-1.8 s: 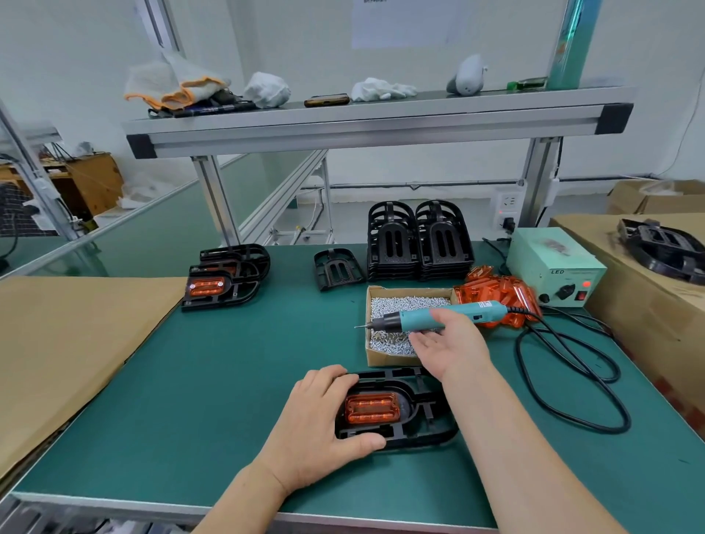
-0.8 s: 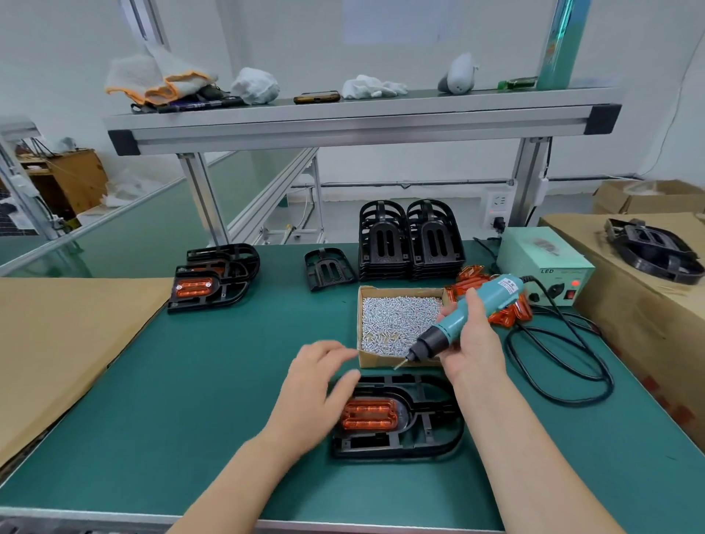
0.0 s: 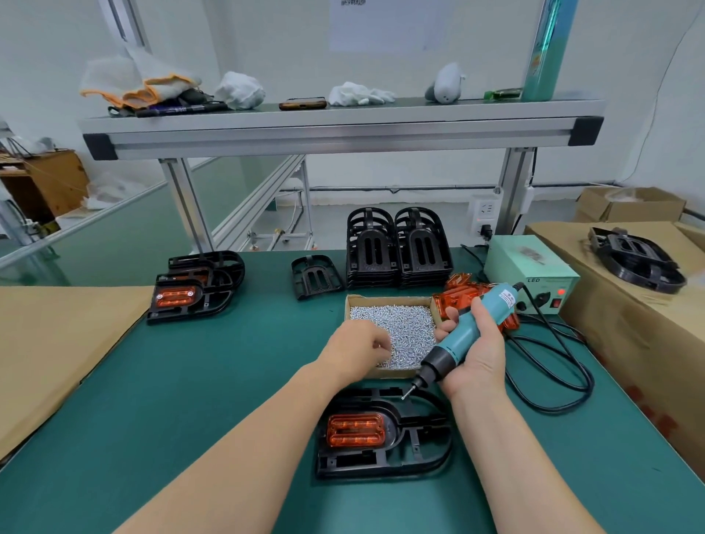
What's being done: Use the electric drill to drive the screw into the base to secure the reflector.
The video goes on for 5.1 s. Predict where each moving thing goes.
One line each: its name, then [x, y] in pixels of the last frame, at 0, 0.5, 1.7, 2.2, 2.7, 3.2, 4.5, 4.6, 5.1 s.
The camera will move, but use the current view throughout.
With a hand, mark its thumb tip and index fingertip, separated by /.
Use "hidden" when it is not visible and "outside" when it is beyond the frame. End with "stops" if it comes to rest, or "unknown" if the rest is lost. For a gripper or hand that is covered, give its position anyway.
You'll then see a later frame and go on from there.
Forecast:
teal electric screwdriver: [467, 333] [475, 332] [461, 325] [466, 329] [461, 321] [446, 322] [440, 323] [444, 321] [468, 341]
small silver screw: [390, 351] [373, 388] hidden hidden [384, 417] hidden hidden hidden hidden
left hand: [384, 350]/[388, 353] [373, 391]/[368, 390] [369, 408]/[361, 409] [373, 414]/[367, 413] [350, 425]/[356, 419] [352, 424]/[354, 419] [351, 425]/[354, 421] [351, 426]/[354, 422] [369, 339]/[377, 332]
right hand: [463, 295]/[453, 306] [458, 297]/[463, 305] [427, 305]/[440, 308] [435, 307]/[449, 313] [425, 303]/[438, 310] [408, 310]/[418, 321] [402, 315]/[407, 323] [403, 309]/[409, 320] [453, 312]/[453, 326]

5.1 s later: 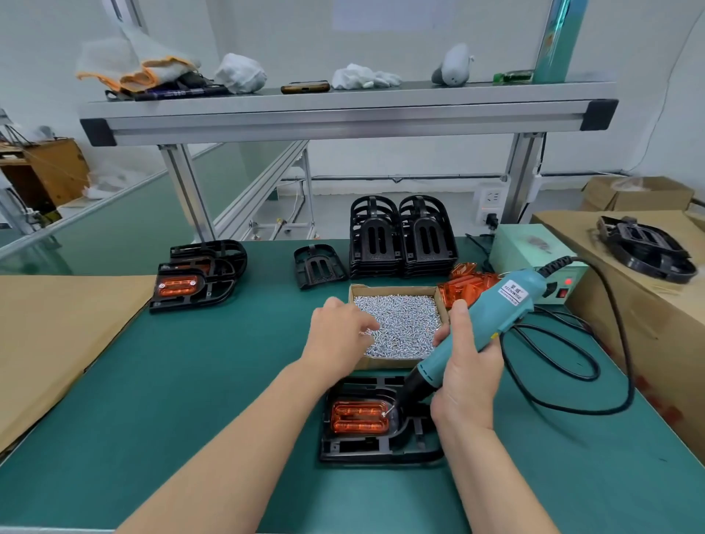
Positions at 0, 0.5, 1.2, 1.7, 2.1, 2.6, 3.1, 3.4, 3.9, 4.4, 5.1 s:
teal electric screwdriver: [476, 330] [477, 333] [478, 333] [480, 335] [479, 335] [466, 331] [464, 335] [467, 333] [466, 333] [464, 336] [464, 345]
small silver screw: hidden hidden hidden [371, 329] [353, 367] [346, 387] [348, 392] [345, 390] [348, 394] [352, 396] [354, 401]
left hand: [374, 328]/[382, 322] [374, 337]/[379, 341] [361, 326]/[366, 328] [363, 330]/[376, 328] [345, 366]/[352, 367] [338, 390]/[347, 395] [348, 397]/[352, 393] [345, 392]/[348, 387] [348, 396]/[351, 392] [351, 399]/[352, 396] [347, 406]/[360, 360]
right hand: [460, 301]/[460, 315] [463, 303]/[463, 317] [463, 303]/[462, 318] [463, 304]/[463, 318] [461, 300]/[466, 313] [453, 297]/[452, 310] [449, 301]/[449, 314] [454, 299]/[452, 311] [454, 301]/[453, 314] [452, 303]/[452, 316] [450, 314]/[450, 330]

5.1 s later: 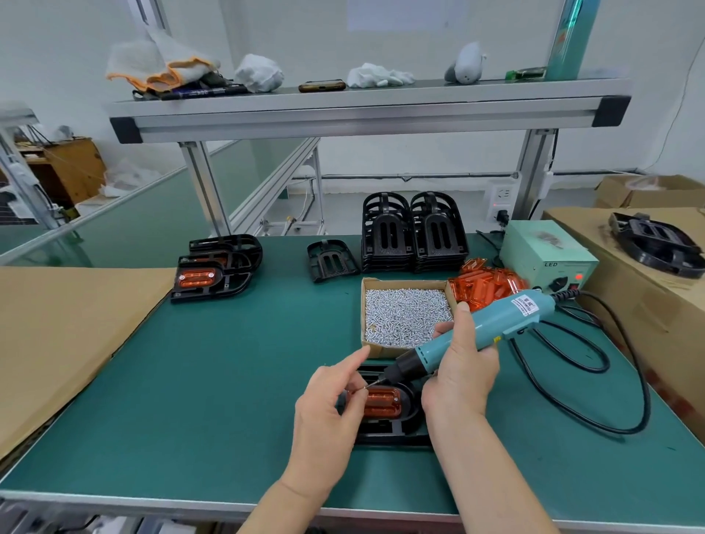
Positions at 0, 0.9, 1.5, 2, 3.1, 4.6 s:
teal electric screwdriver: [474, 334] [439, 299] [405, 292] [380, 287] [410, 264] [434, 313]
left hand: [360, 391]/[374, 345] [380, 443]/[331, 331] [377, 441]/[327, 332] [378, 440]/[325, 332] [376, 438]/[326, 335] [398, 444]/[389, 422]
right hand: [460, 304]/[459, 320] [413, 279]/[417, 290] [371, 282]/[378, 296] [344, 288]/[357, 296] [374, 256]/[381, 263] [452, 327]/[446, 328]

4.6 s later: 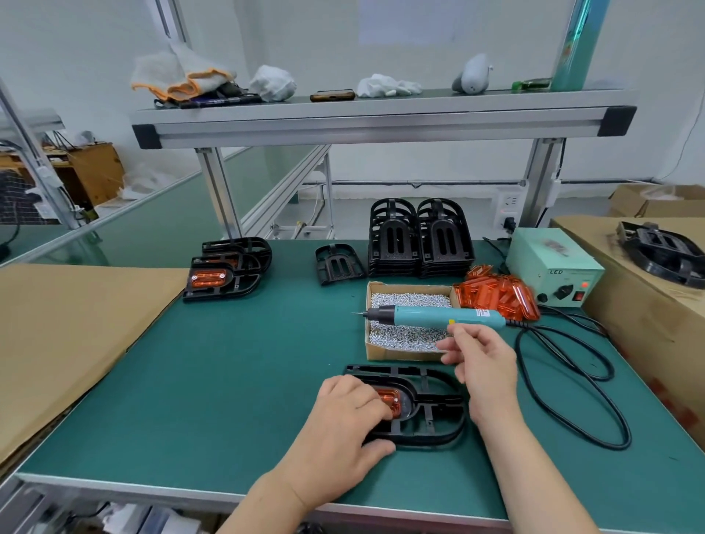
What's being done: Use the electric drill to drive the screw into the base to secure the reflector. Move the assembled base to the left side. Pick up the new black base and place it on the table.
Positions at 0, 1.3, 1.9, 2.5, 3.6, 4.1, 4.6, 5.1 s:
black base with fitted orange reflector: [404, 405] [223, 282] [221, 279] [210, 298] stops
black plastic base: [339, 264] [339, 264] [339, 264] [339, 264] [319, 271] [302, 312] [282, 345] [357, 374]
left hand: [398, 443]/[390, 422] [214, 310]/[213, 297] [200, 309]/[205, 293] [262, 279]/[263, 257] [298, 296]/[296, 300] [265, 335]/[264, 341] [232, 370]/[235, 375] [293, 382]/[298, 381]
right hand: [454, 330]/[448, 331] [320, 340]/[312, 336] [321, 341]/[309, 337] [322, 342]/[309, 337] [324, 342]/[312, 337] [342, 353]/[326, 347] [371, 363]/[357, 350] [409, 355]/[398, 348]

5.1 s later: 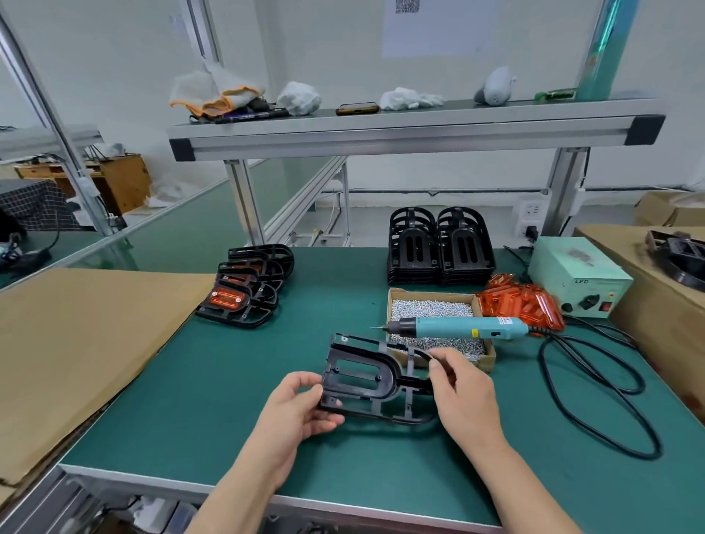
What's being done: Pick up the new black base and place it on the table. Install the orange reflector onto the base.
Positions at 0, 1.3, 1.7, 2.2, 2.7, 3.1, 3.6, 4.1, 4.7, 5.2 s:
black plastic base: [381, 380] [435, 399] stops
orange reflector: hidden hidden hidden hidden hidden [509, 287] [481, 306] [449, 335] [430, 349] [417, 353]
left hand: [319, 386]/[324, 385] [372, 382]/[376, 388] [386, 374]/[373, 383] [382, 372]/[370, 382] [384, 372]/[370, 381] [382, 370]/[370, 382] [381, 371]/[369, 381] [383, 371]/[371, 384] [430, 371]/[425, 354] [430, 376]/[423, 346]
right hand: [433, 363]/[423, 355] [475, 361]/[465, 365] [483, 333]/[475, 340] [510, 293]/[503, 285] [499, 289]/[500, 298] [506, 282]/[497, 280] [496, 313]/[483, 297] [466, 340]/[452, 324] [445, 359]/[434, 346] [436, 369]/[422, 351]

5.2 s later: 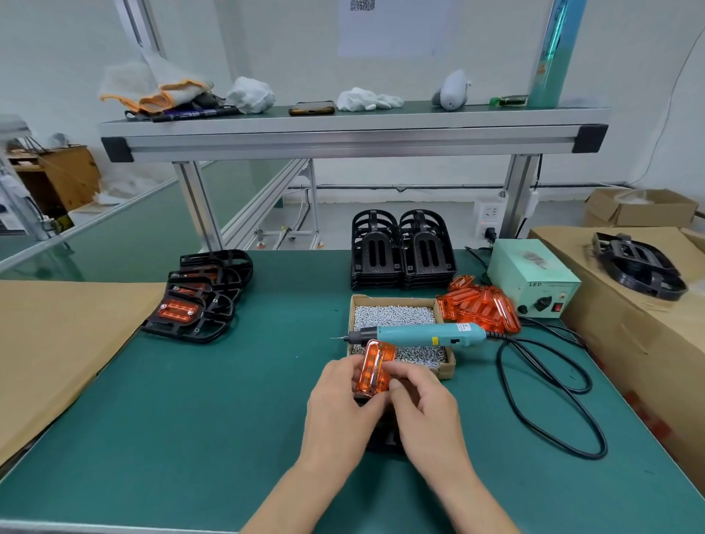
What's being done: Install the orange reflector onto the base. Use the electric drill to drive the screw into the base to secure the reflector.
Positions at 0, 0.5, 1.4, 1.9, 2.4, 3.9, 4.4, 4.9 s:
teal electric screwdriver: [415, 335] [415, 335] [415, 335] [415, 335] [415, 335] [416, 335] [449, 317] [465, 326]
black plastic base: [386, 427] [386, 427] [386, 427] [386, 427] [386, 427] [394, 421] [399, 421] [401, 436]
orange reflector: [374, 368] [372, 376] [369, 406] [369, 409] [368, 409] [375, 418] [382, 418] [381, 434]
cardboard tray of screws: [400, 336] [400, 336] [400, 336] [400, 336] [400, 336] [400, 336] [398, 336] [395, 350]
left hand: [388, 391]/[380, 361] [361, 394]/[370, 353] [346, 409]/[359, 380] [343, 406]/[353, 400] [345, 402]/[356, 401] [390, 445]/[376, 416] [382, 372]/[385, 357] [377, 380]/[387, 382]
right hand: [394, 383]/[379, 365] [402, 387]/[388, 379] [392, 397]/[386, 398] [388, 398]/[382, 399] [389, 398]/[383, 402] [409, 320]/[410, 332] [460, 295]/[447, 308] [457, 294]/[464, 305]

